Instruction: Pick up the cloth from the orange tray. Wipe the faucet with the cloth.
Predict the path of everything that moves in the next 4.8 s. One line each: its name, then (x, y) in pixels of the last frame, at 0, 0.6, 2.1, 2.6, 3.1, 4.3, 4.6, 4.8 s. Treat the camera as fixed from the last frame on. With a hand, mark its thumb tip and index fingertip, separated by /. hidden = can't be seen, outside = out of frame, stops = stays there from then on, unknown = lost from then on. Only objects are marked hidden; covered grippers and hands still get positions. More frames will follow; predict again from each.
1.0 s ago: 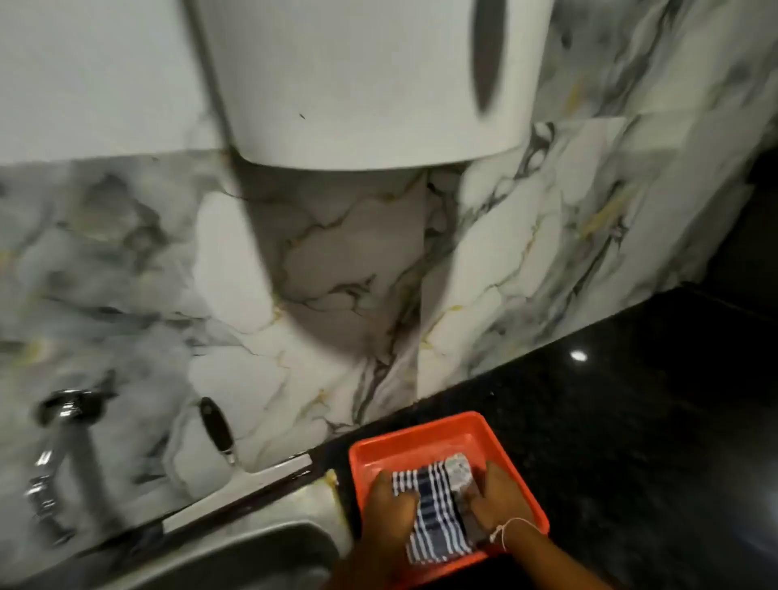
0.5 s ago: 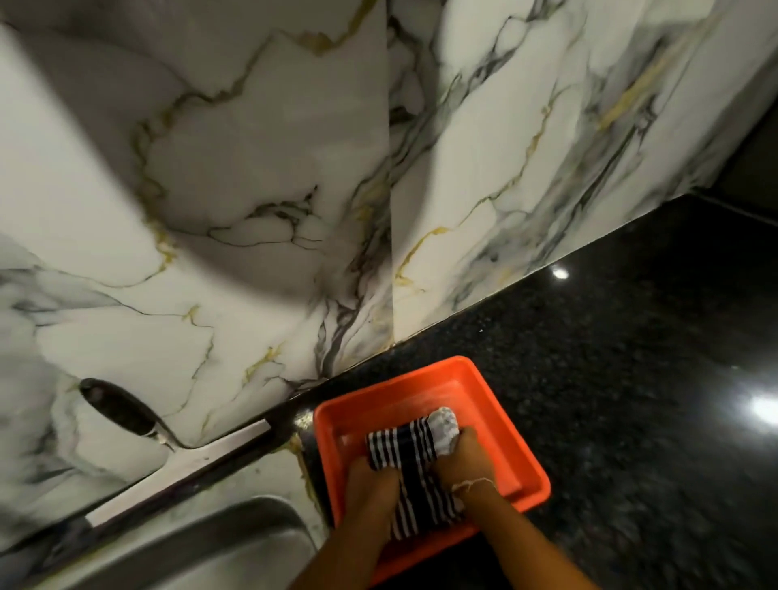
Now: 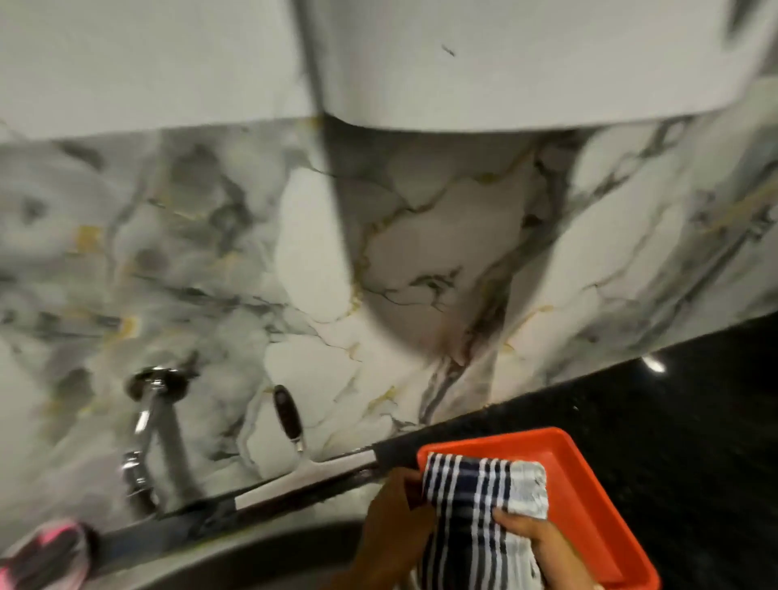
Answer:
navy and white striped cloth: (481, 521) (139, 393) hidden (143, 447) (129, 476) (141, 440) (137, 461) (160, 465)
left hand: (432, 499)/(434, 479) (36, 278)/(55, 217) (51, 278)/(60, 217) stops
right hand: (488, 527)/(475, 527) (125, 424)/(132, 400) unknown

